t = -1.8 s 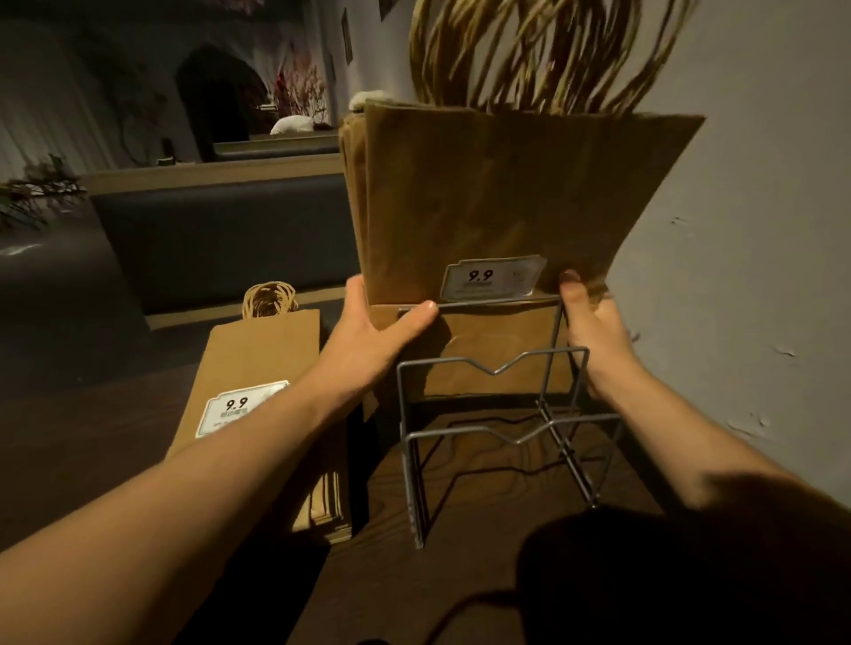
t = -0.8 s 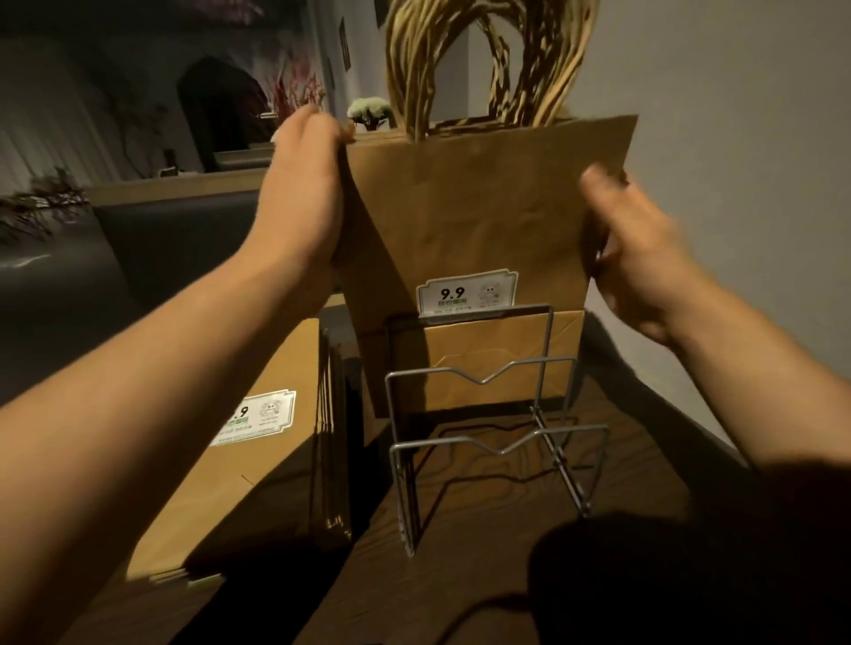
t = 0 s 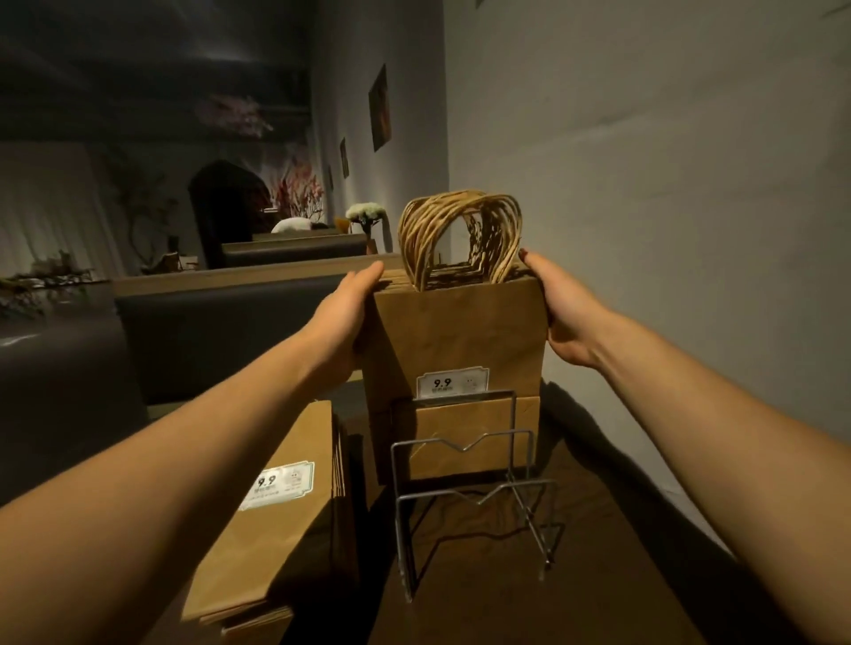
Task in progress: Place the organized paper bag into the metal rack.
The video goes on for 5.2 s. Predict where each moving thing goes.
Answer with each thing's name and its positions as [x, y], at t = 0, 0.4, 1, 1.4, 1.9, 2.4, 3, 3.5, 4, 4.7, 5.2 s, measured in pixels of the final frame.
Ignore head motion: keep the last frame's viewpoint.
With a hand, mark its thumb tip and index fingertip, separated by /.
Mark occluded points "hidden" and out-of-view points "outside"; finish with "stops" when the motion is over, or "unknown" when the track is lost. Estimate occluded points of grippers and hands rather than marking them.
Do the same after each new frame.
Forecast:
stack of wide brown paper bags: [456, 372] [379, 346] stops
stack of narrow brown paper bags: [277, 503] [277, 503] [276, 503] [280, 498] [248, 457] [249, 480] [240, 354] [474, 355] [477, 366] [464, 377] [465, 392]
left hand: [385, 258]/[386, 268] [284, 272]/[273, 274] [243, 490]/[251, 517] [269, 494]/[274, 508] [239, 487]/[218, 448] [238, 545]/[239, 482] [244, 472]/[232, 363] unknown
right hand: [514, 248]/[491, 271] [521, 222]/[520, 193] [288, 485]/[333, 471] [283, 489]/[335, 473] [236, 499]/[322, 437] [242, 535]/[261, 508] [248, 453]/[284, 399] [459, 414]/[482, 354] [481, 426]/[485, 380] [503, 405]/[511, 388] [491, 401]/[485, 376]

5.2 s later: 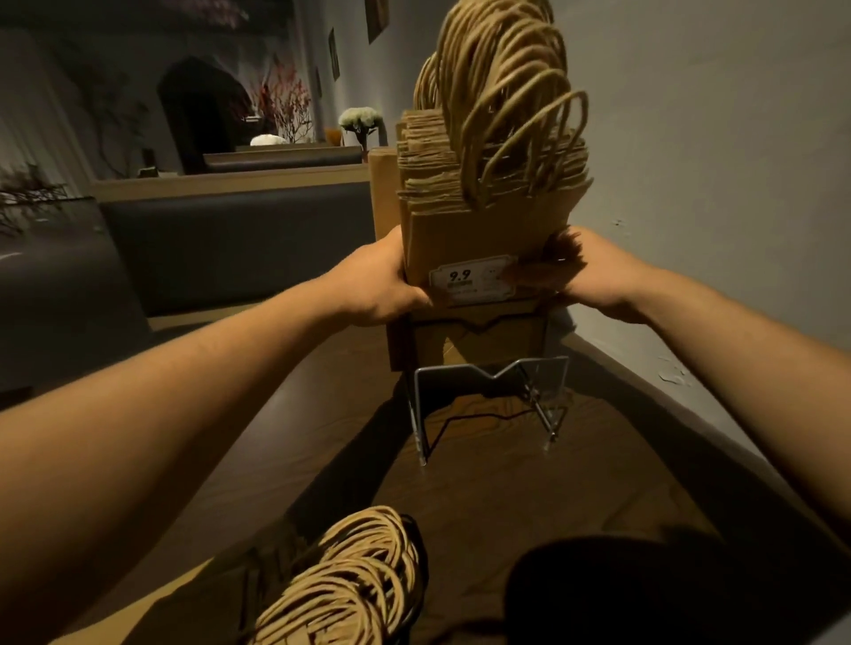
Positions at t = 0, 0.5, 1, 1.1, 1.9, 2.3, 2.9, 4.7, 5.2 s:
stack of narrow brown paper bags: [479, 259] [468, 309] [468, 302] [463, 302] [447, 313] [456, 302] stops
stack of narrow brown paper bags: [226, 598] [226, 598] [226, 598] [226, 598] [226, 598] outside [197, 485] [279, 378] [493, 252]
left hand: [434, 294]/[436, 242] [425, 310]/[419, 313] [389, 227]/[410, 218] [408, 219]/[426, 234] [249, 415]/[246, 336] outside/[103, 628] [96, 493]/[115, 486] [203, 529]/[176, 409] [421, 335]/[416, 255]
right hand: [503, 273]/[499, 247] [496, 321]/[500, 321] [534, 214]/[519, 231] [512, 188]/[480, 225] [496, 164]/[490, 178] outside [224, 528]/[158, 457] [239, 517]/[281, 427] [485, 342]/[484, 293]

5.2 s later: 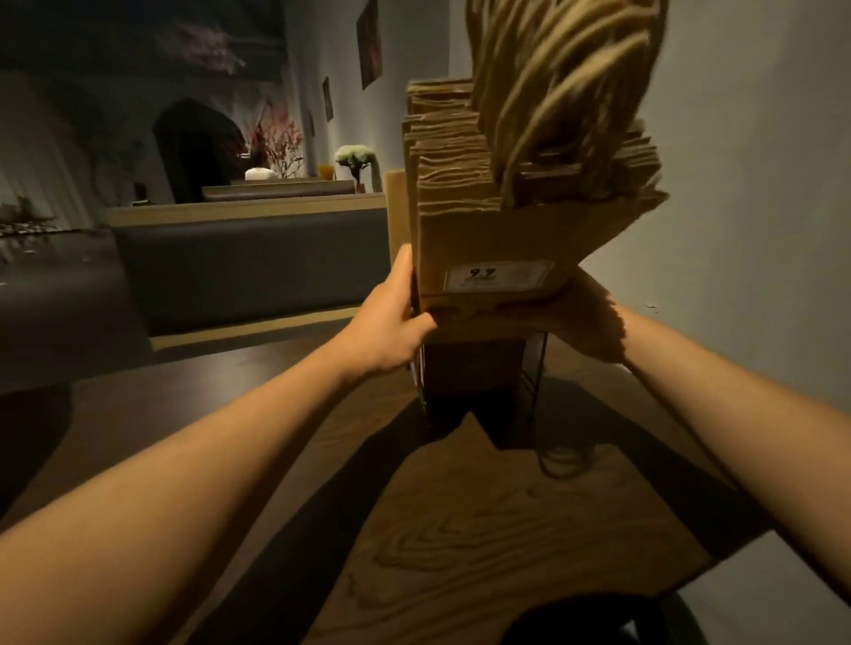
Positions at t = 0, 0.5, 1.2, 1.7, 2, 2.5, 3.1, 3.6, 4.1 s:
stack of narrow brown paper bags: [499, 253] [490, 279] [497, 253] [498, 271] [493, 283] [489, 302] [487, 300] [489, 309] [492, 320]
left hand: [447, 312]/[444, 249] [448, 328]/[441, 276] [459, 310]/[451, 254] [465, 335]/[444, 277] [459, 338]/[448, 293] [455, 341]/[453, 306] [493, 428]/[492, 423] [538, 450]/[508, 413] [445, 324]/[389, 266]
right hand: [498, 316]/[496, 278] [498, 333]/[490, 285] [494, 319]/[495, 284] [522, 331]/[532, 338] [504, 337]/[497, 323] [510, 331]/[499, 319] [515, 333]/[514, 333] [503, 335]/[492, 332] [535, 338]/[516, 320]

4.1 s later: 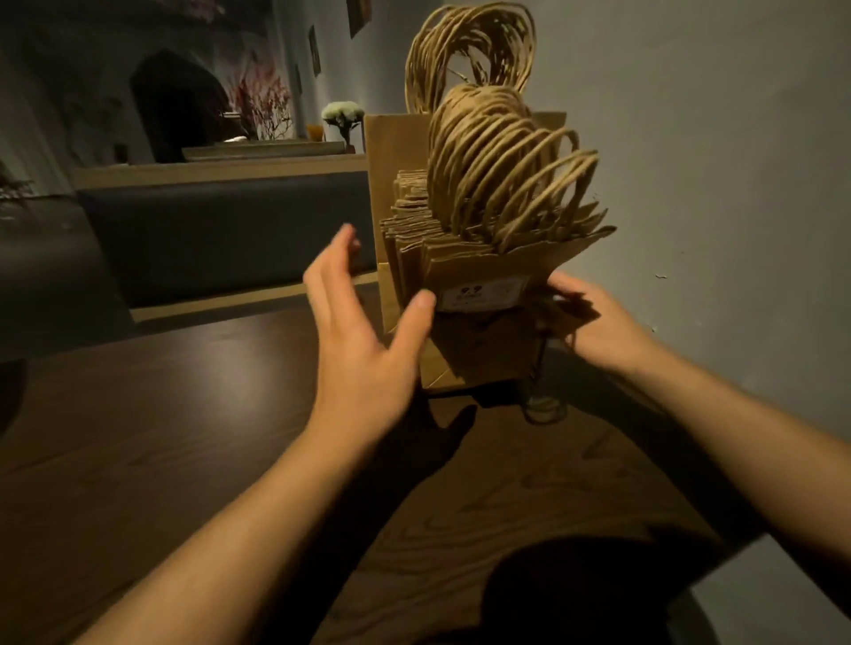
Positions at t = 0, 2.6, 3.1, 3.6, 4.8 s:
stack of wide brown paper bags: [395, 166] hidden [100, 186] stops
stack of narrow brown paper bags: [412, 193] hidden hidden [125, 249] [77, 245]
stack of narrow brown paper bags: [485, 290] hidden hidden [153, 379] [120, 382]
metal wire rack: [479, 352] hidden [107, 495] stops

